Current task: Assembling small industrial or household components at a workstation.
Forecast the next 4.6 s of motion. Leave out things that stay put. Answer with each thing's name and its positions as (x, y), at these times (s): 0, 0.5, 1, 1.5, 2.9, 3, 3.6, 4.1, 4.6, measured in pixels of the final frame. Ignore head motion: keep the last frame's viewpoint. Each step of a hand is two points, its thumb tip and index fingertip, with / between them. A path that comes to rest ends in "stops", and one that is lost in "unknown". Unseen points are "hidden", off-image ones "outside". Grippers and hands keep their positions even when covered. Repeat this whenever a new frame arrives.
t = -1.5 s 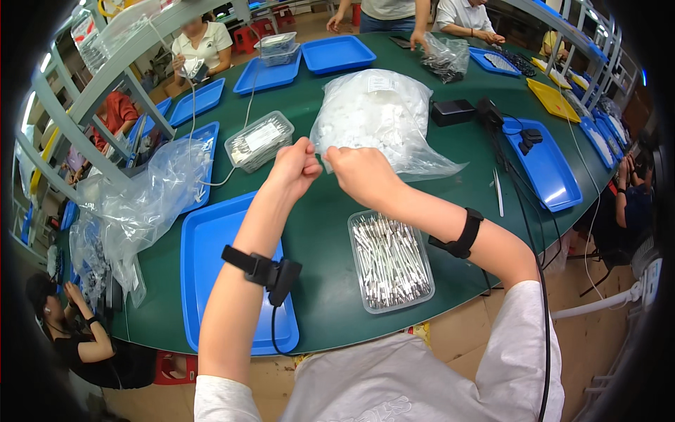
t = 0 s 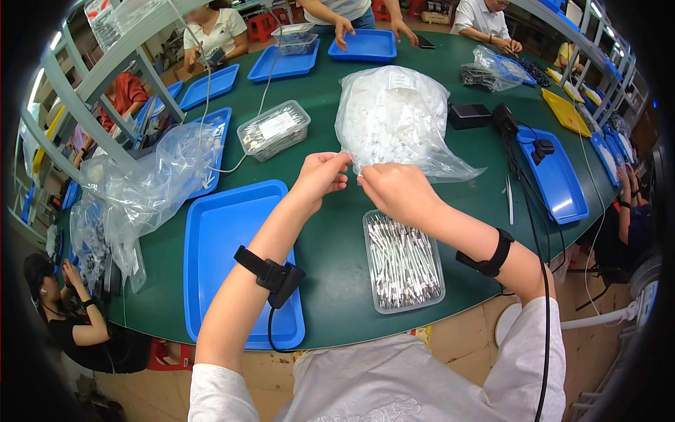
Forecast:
clear plastic bag of white parts: (394, 121) (393, 117) (391, 115) (394, 120) (391, 110) (391, 109) (385, 103) (384, 106) (380, 113)
large blue plastic tray: (241, 264) (241, 264) (241, 264) (241, 264) (241, 264) (241, 264) (241, 264) (241, 264) (292, 220)
left hand: (350, 156)/(350, 165) (343, 161)/(342, 167) (351, 154)/(349, 168) (355, 167)/(353, 179) (360, 184)/(347, 182) (356, 185)/(346, 181) (359, 174)/(358, 155) (354, 215)/(355, 188) (294, 311)/(281, 282)
right hand: (362, 184)/(376, 184) (354, 155)/(364, 154) (356, 157)/(362, 159) (362, 161)/(369, 157) (376, 168)/(385, 154) (378, 166)/(387, 152) (372, 161)/(383, 152) (381, 181)/(389, 170) (387, 166)/(398, 157)

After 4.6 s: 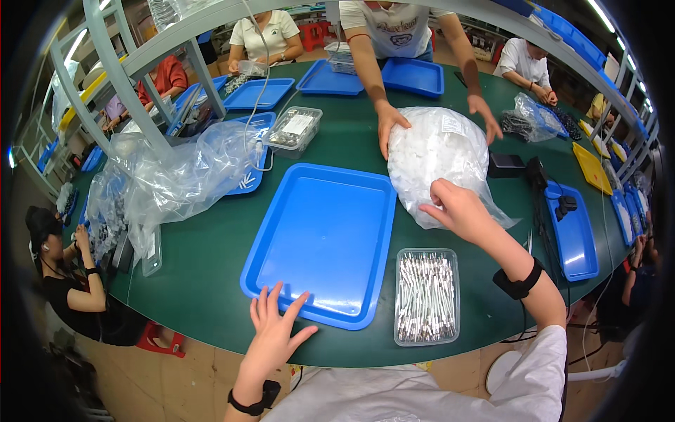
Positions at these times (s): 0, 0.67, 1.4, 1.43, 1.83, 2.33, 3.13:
clear plastic bag of white parts: (439, 160) (419, 108) stops
large blue plastic tray: (325, 241) (344, 210) (367, 185) (367, 184) (379, 196) (378, 192) (385, 182)
clear box of short white cables: (426, 296) (426, 296) (435, 285) (437, 281) (484, 228) stops
left hand: (312, 328)/(305, 299) (342, 282)/(348, 261) (377, 248)/(375, 234) (378, 247)/(376, 234) (379, 259)/(383, 251) (372, 251)/(374, 241) (332, 228)/(332, 208)
right hand: (427, 207)/(439, 200) (438, 257)/(451, 232) (468, 243)/(466, 248) (470, 240)/(468, 245) (505, 208)/(509, 206) (386, 270)/(395, 248) (415, 246)/(393, 230)

